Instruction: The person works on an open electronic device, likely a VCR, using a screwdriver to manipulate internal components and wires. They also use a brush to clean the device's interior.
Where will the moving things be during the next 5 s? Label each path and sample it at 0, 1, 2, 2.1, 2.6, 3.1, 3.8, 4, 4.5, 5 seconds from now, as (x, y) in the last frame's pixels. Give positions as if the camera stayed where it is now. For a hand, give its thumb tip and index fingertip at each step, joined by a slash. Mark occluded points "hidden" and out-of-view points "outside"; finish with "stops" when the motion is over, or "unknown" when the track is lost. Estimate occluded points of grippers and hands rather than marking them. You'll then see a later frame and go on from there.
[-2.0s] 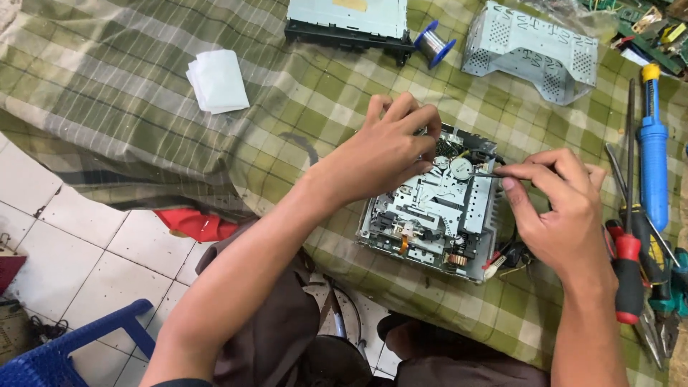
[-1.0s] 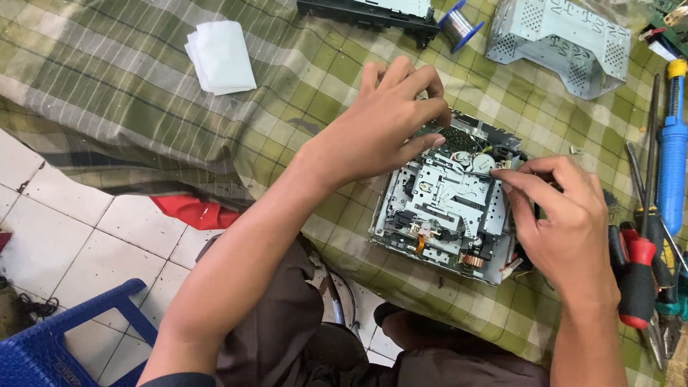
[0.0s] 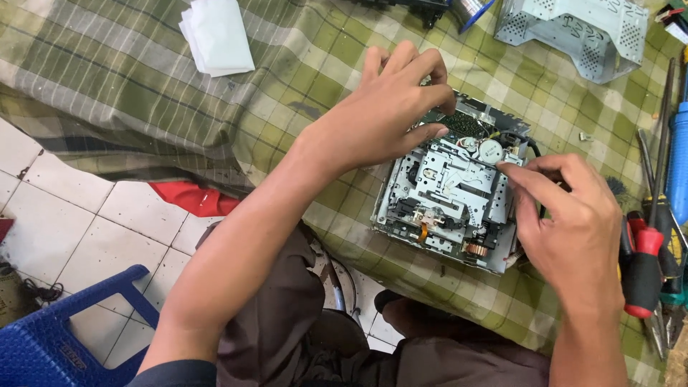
green-handled screwdriver: (495, 167) (499, 164) (510, 179) (526, 180) (564, 179) (560, 176) (539, 178) (534, 181) (520, 187) (553, 160)
right hand: (520, 178)/(507, 166) (541, 167)/(507, 169) (526, 179)/(524, 177) (526, 174)/(547, 171) (557, 171)/(604, 162) (566, 172)/(620, 162) (538, 177)/(597, 154) (530, 179)/(591, 155) (505, 184)/(555, 170) (560, 150)/(614, 129)

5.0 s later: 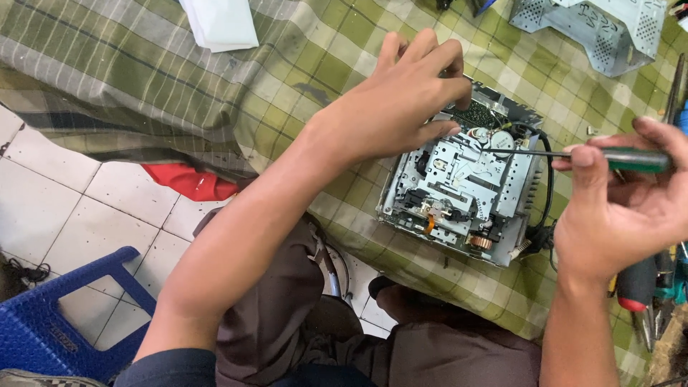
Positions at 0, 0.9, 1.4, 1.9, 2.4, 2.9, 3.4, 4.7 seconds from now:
green-handled screwdriver: (575, 155) (598, 148) (501, 259) (577, 261) (584, 231) (590, 202) (501, 192) (641, 186)
open electronic player unit: (460, 174) (460, 174) (460, 174) (459, 171) (483, 160) (494, 171) stops
small black-bristled brush: hidden hidden (609, 208) (609, 208) (587, 159) (568, 102) stops
left hand: (455, 137)/(450, 107) (476, 141)/(459, 126) (487, 130)/(473, 107) (461, 95)/(459, 68) (411, 117)/(407, 98) (441, 184)/(416, 157) (428, 177)/(411, 151) (427, 181)/(421, 148)
right hand: (585, 144)/(642, 125) (609, 131)/(668, 113) (457, 285)/(478, 241) (484, 257)/(484, 266) (568, 216)/(565, 204) (560, 187)/(574, 168) (469, 176)/(490, 169) (614, 173)/(629, 148)

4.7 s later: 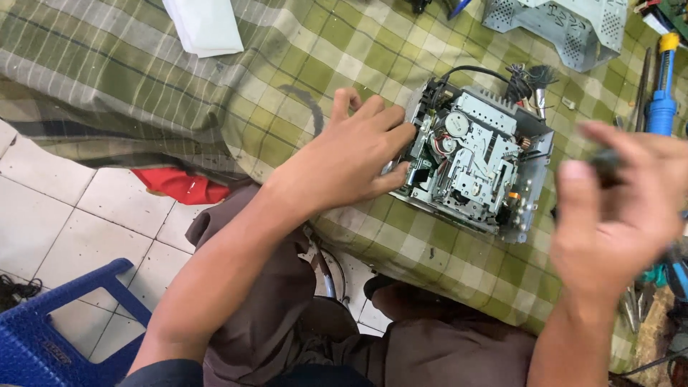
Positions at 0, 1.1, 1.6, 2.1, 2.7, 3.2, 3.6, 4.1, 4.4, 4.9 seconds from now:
green-handled screwdriver: (598, 163) (554, 149) (555, 150) (564, 163) (618, 147) (585, 151) (558, 156) (538, 175) (537, 176) (594, 166)
left hand: (408, 171)/(401, 141) (410, 169)/(398, 144) (410, 169)/(397, 143) (419, 168)/(405, 141) (459, 185)/(458, 154) stops
right hand: (573, 153)/(585, 130) (589, 136)/(602, 141) (590, 139)/(609, 144) (590, 166)/(622, 162) (681, 145)/(679, 131) (617, 148)/(634, 136) (561, 150)/(596, 145) (538, 175)/(531, 168) (540, 175)/(535, 168) (587, 167)/(625, 148)

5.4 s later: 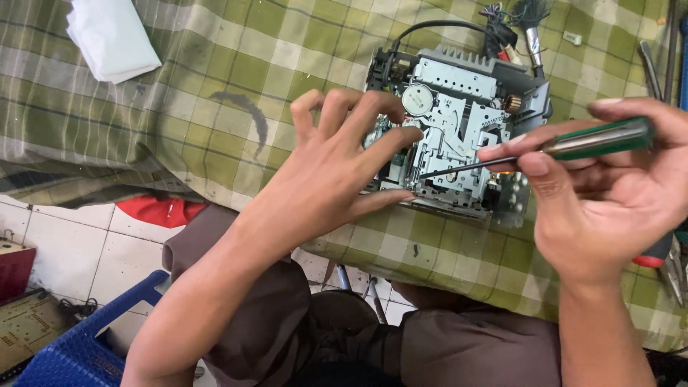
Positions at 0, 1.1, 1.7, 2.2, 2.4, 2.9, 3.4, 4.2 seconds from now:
green-handled screwdriver: (537, 152) (477, 148) (517, 164) (498, 160) (474, 163) (478, 146) (465, 144) (480, 140)
left hand: (412, 199)/(410, 131) (400, 196)/(395, 136) (398, 196)/(389, 140) (394, 189)/(383, 134) (397, 191)/(385, 134) (397, 194)/(390, 141) (398, 197)/(388, 143) (397, 198)/(394, 144)
right hand: (528, 143)/(593, 118) (476, 142)/(532, 98) (519, 166)/(525, 169) (481, 157)/(486, 159) (471, 166)/(524, 121) (471, 142)/(530, 97) (462, 145)/(509, 96) (482, 134)/(530, 86)

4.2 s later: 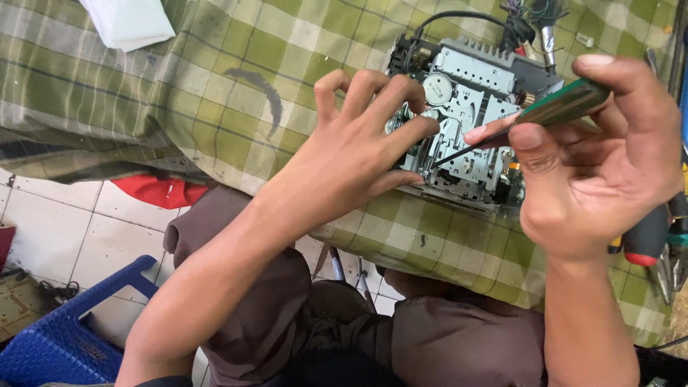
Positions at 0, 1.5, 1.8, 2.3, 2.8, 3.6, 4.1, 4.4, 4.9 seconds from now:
green-handled screwdriver: (520, 126) (503, 144) (506, 144) (511, 155) (511, 150) (368, 114) (445, 120) (448, 123) (425, 124)
left hand: (416, 186)/(422, 130) (389, 162)/(403, 129) (395, 170)/(394, 139) (377, 152)/(397, 157) (381, 153)/(384, 146) (378, 161)/(392, 112) (379, 165)/(377, 103) (377, 158)/(377, 105) (376, 162)/(369, 108)
right hand: (522, 120)/(578, 72) (538, 141)/(590, 92) (540, 144)/(595, 98) (541, 161)/(587, 126) (542, 156)/(572, 113) (363, 132)/(356, 76) (464, 125)/(493, 50) (463, 117)/(491, 55) (427, 130)/(448, 63)

